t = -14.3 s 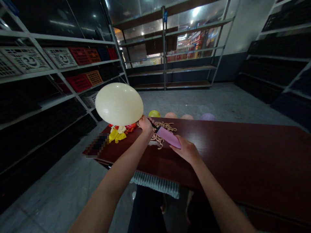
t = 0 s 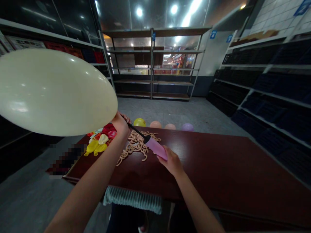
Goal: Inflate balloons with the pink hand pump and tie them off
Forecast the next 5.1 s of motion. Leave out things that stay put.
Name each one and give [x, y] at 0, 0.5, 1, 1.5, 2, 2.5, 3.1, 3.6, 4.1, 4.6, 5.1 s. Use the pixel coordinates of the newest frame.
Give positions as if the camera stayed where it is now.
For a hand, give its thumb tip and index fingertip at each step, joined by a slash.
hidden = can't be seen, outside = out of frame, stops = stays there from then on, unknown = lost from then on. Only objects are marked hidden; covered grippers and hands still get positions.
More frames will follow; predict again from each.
cream inflated balloon: [56, 93] [102, 107] [76, 121] [43, 117] [104, 100] [95, 115] [49, 119] [86, 104] [97, 117] [59, 123] [84, 113]
pink hand pump: [154, 146] [157, 144] [148, 150] [149, 147] [160, 144] [152, 148] [147, 150] [157, 145] [152, 146] [147, 152] [153, 147]
left hand: [117, 109]/[121, 116] [141, 119]/[142, 124] [115, 123]/[117, 128] [102, 115]/[106, 120] [141, 110]/[144, 120] [130, 121]/[131, 127] [100, 117]/[105, 124] [131, 111]/[135, 120] [132, 121]/[134, 127] [103, 124]/[107, 129] unknown
right hand: [159, 155]/[160, 146] [159, 153]/[161, 144] [156, 159]/[156, 149] [157, 157]/[158, 148] [162, 153]/[164, 145] [157, 157]/[158, 148] [156, 159]/[156, 149] [161, 154]/[161, 146] [157, 155]/[158, 146] [156, 159]/[155, 149] [159, 155]/[160, 148]

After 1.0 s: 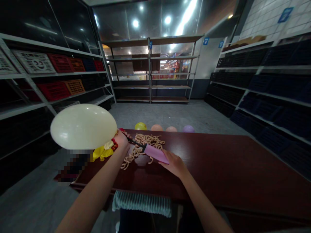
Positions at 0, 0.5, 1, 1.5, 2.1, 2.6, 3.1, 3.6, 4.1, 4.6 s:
cream inflated balloon: [84, 127] [55, 124] [112, 106] [101, 121] [60, 126] [95, 111] [104, 123] [68, 130] [91, 119] [113, 108]
pink hand pump: [154, 153] [155, 150] [165, 145] [157, 150] [153, 153] [162, 147] [157, 148] [152, 154] [158, 150] [165, 145]
left hand: [120, 128]/[122, 132] [108, 120]/[113, 125] [145, 114]/[149, 123] [134, 125]/[135, 131] [106, 123]/[111, 129] [136, 115]/[140, 124] [136, 125]/[139, 131] [109, 129]/[113, 134] unknown
right hand: [161, 161]/[160, 151] [162, 160]/[163, 150] [166, 154]/[168, 147] [162, 159]/[163, 150] [162, 161]/[160, 152] [166, 156]/[166, 148] [162, 157]/[162, 148] [161, 162]/[160, 152] [165, 157]/[165, 150] [167, 153]/[168, 146]

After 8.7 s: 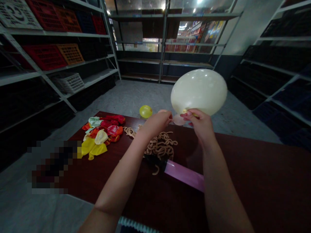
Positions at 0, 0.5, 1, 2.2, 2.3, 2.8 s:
cream inflated balloon: [199, 93] [197, 94] [196, 94] [186, 91] [186, 91] [175, 91]
left hand: [172, 122]/[171, 122] [170, 138]/[171, 138] [173, 113]/[178, 111] [170, 105]/[171, 102] [171, 105]/[172, 104] [171, 108]/[180, 104]
right hand: [185, 111]/[184, 113] [184, 109]/[181, 111] [186, 107]/[182, 110] [174, 108]/[170, 111] [174, 108]/[169, 111] [169, 111]/[166, 114]

